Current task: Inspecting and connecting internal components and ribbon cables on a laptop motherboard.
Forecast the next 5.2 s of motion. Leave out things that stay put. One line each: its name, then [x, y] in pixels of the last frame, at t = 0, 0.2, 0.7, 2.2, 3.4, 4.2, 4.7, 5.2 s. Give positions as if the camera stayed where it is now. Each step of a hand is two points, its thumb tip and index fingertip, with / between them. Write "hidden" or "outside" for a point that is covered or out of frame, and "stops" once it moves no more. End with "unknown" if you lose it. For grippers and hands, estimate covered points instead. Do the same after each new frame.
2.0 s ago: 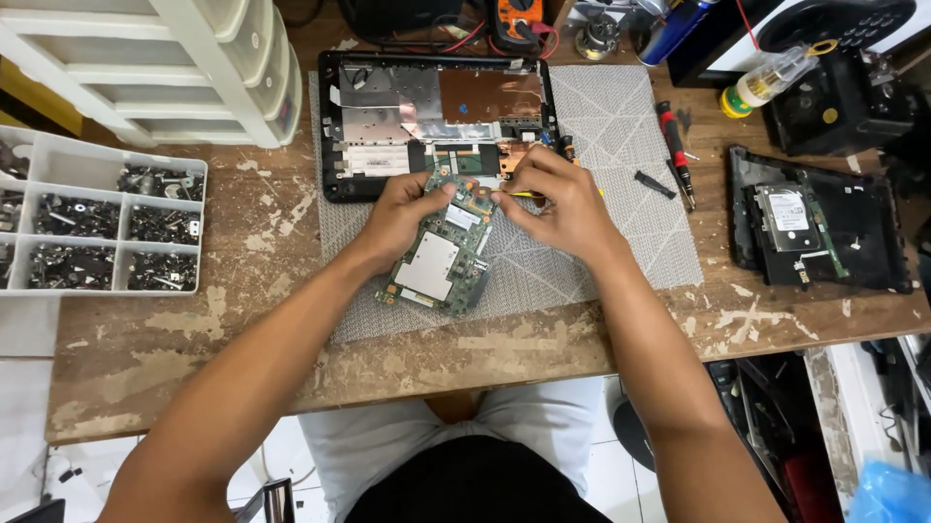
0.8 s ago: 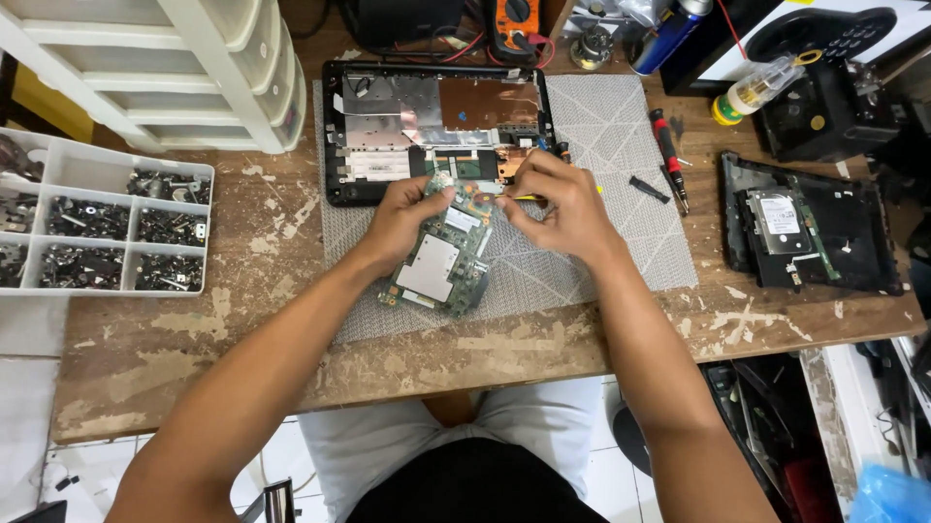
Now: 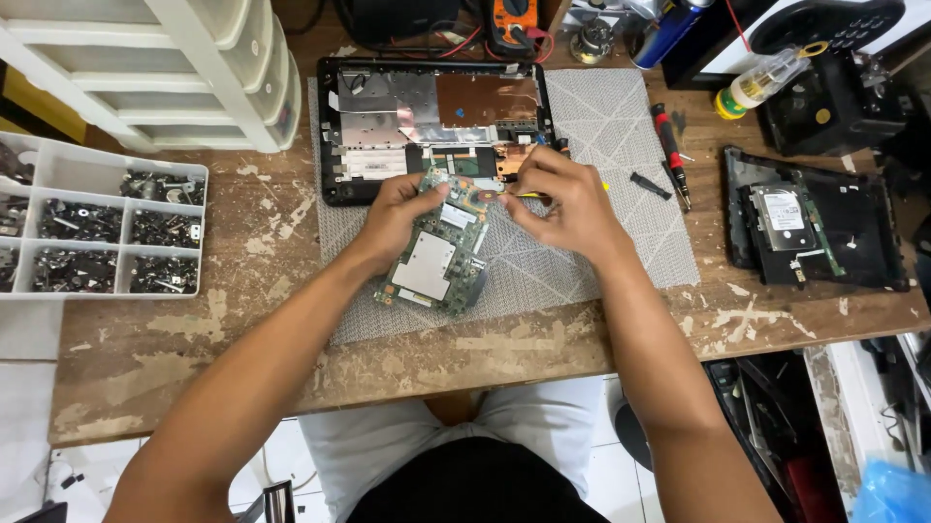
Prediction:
green laptop motherboard: [438, 253] [439, 254] [439, 255] [460, 247] [444, 244] stops
yellow-handled hand tool: [535, 195] [534, 195] [526, 199] [519, 251] [532, 202] [530, 206] [538, 204] [540, 207]
left hand: [454, 183]/[449, 199] [450, 192]/[444, 207] [450, 198]/[447, 211] [446, 183]/[461, 175] [429, 182]/[439, 172] [447, 184]/[456, 176] [443, 186]/[452, 176] [436, 187]/[444, 179]
right hand: [505, 196]/[515, 201] [501, 196]/[509, 203] [490, 192]/[499, 201] [475, 201]/[490, 211] [501, 198]/[506, 208] [496, 206]/[499, 215] [504, 206]/[508, 212] [511, 212]/[513, 216]

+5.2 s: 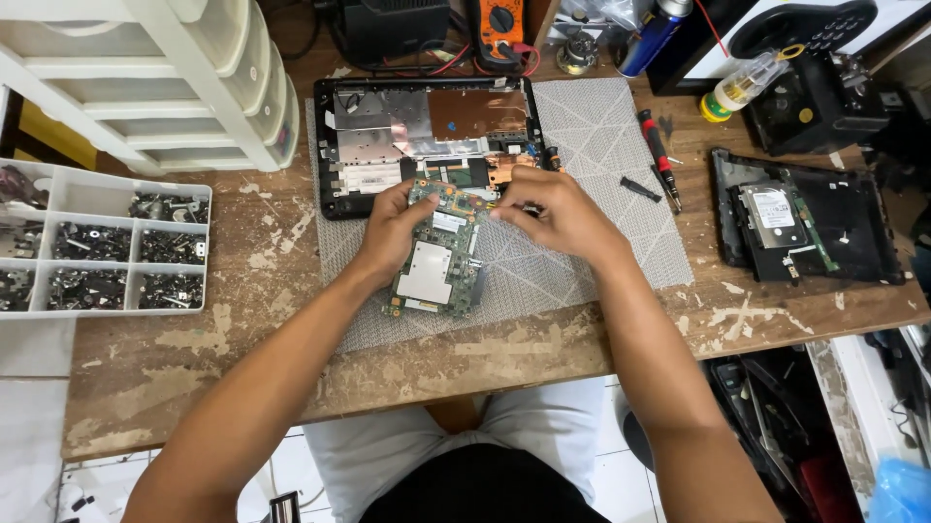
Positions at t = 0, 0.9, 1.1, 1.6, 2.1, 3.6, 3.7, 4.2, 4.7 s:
yellow-handled hand tool: [529, 212] [529, 213] [519, 219] [524, 216] [528, 209] [516, 215] [519, 214] [513, 211] [507, 208]
left hand: [429, 197]/[437, 189] [444, 200]/[454, 192] [443, 197]/[455, 186] [443, 197]/[454, 189] [444, 197]/[455, 189] [452, 206]/[453, 210] [437, 206]/[438, 209] [435, 192]/[444, 183] [435, 185]/[450, 175]
right hand: [501, 218]/[503, 222] [499, 220]/[500, 222] [485, 230]/[488, 232] [491, 224]/[492, 224] [496, 216]/[497, 219] [479, 216]/[481, 220] [483, 216]/[484, 219] [514, 188]/[515, 188] [485, 210]/[482, 209]

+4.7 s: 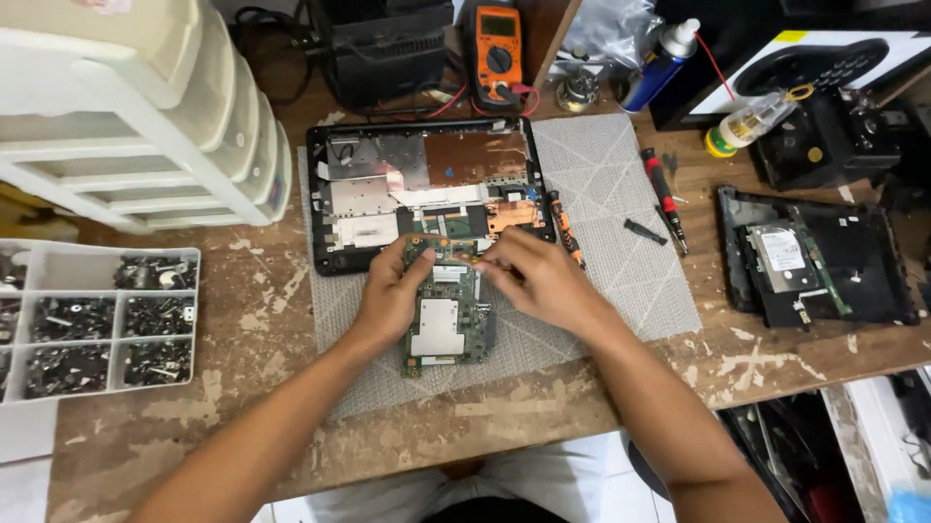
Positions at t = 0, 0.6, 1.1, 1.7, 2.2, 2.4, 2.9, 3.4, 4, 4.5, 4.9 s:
green laptop motherboard: [444, 305] [441, 313] [442, 324] [442, 319] [490, 305] [494, 302] [493, 306] [484, 315] stops
yellow-handled hand tool: [509, 270] [520, 269] [565, 281] [609, 292] [611, 291] [615, 303] stops
small amber tape piece: [543, 273] [543, 273] [543, 273] [543, 273] [543, 273] [543, 273] [545, 274] [544, 276] [520, 258] [514, 276] [515, 276]
left hand: [434, 247]/[449, 233] [441, 255]/[453, 247] [433, 262]/[443, 241] [443, 267]/[441, 243] [496, 260]/[491, 234] [499, 252]/[497, 227] [483, 258]/[485, 238] [476, 259]/[474, 242] [503, 281]/[508, 244] [519, 304]/[535, 272] [522, 300]/[535, 272]
right hand: [486, 269]/[483, 268] [487, 255]/[494, 262] [519, 235]/[521, 237] [573, 220]/[582, 217] [582, 232]/[590, 228] [567, 239]/[569, 227] [557, 291]/[555, 265] [556, 293]/[550, 275] [524, 283]/[530, 255] [520, 305]/[525, 266] [522, 304]/[526, 267]

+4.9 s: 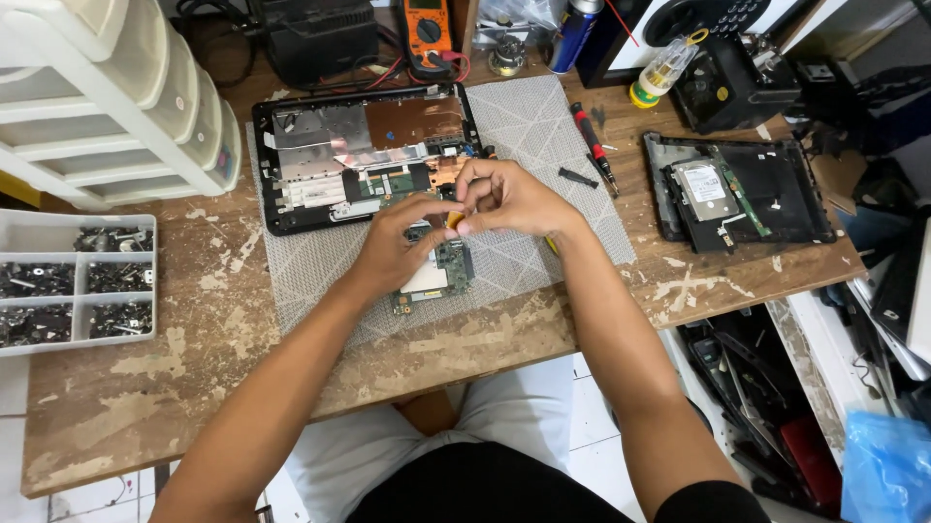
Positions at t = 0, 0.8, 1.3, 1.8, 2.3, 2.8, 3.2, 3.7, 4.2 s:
yellow-handled hand tool: [550, 243] [547, 231] [477, 193] [461, 195] [456, 194] [468, 194] [465, 195] stops
small amber tape piece: [454, 219] [437, 214] [422, 188] [415, 187] [421, 195] [426, 196] [429, 189] stops
left hand: [454, 231]/[463, 204] [433, 209]/[432, 195] [425, 198]/[415, 187] [422, 196]/[415, 186] [428, 203]/[426, 191] stops
right hand: [456, 236]/[457, 203] [510, 182]/[518, 177] [453, 195]/[454, 192] [441, 196]/[435, 193] stops

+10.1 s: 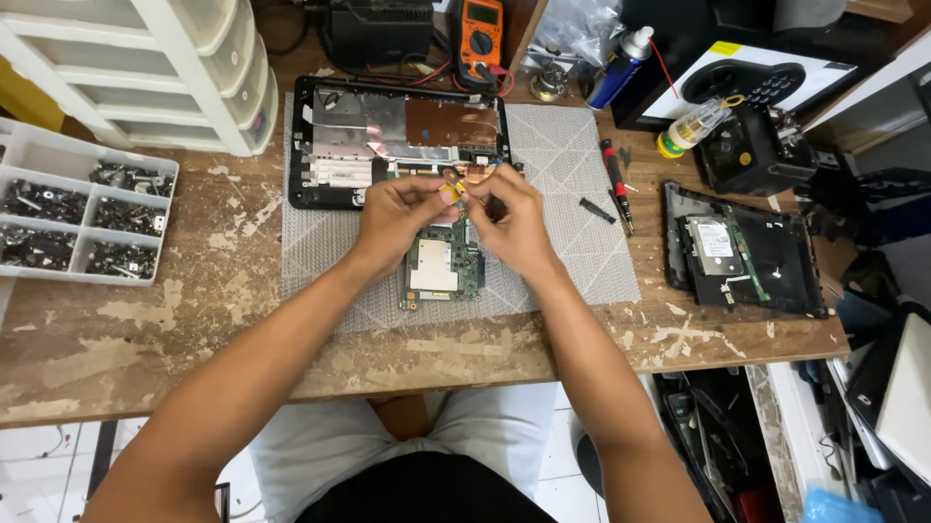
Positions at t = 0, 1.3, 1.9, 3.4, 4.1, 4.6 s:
left hand: [455, 194]/[450, 180] [444, 193]/[441, 174] [448, 208]/[452, 195] [437, 201]/[427, 160] stops

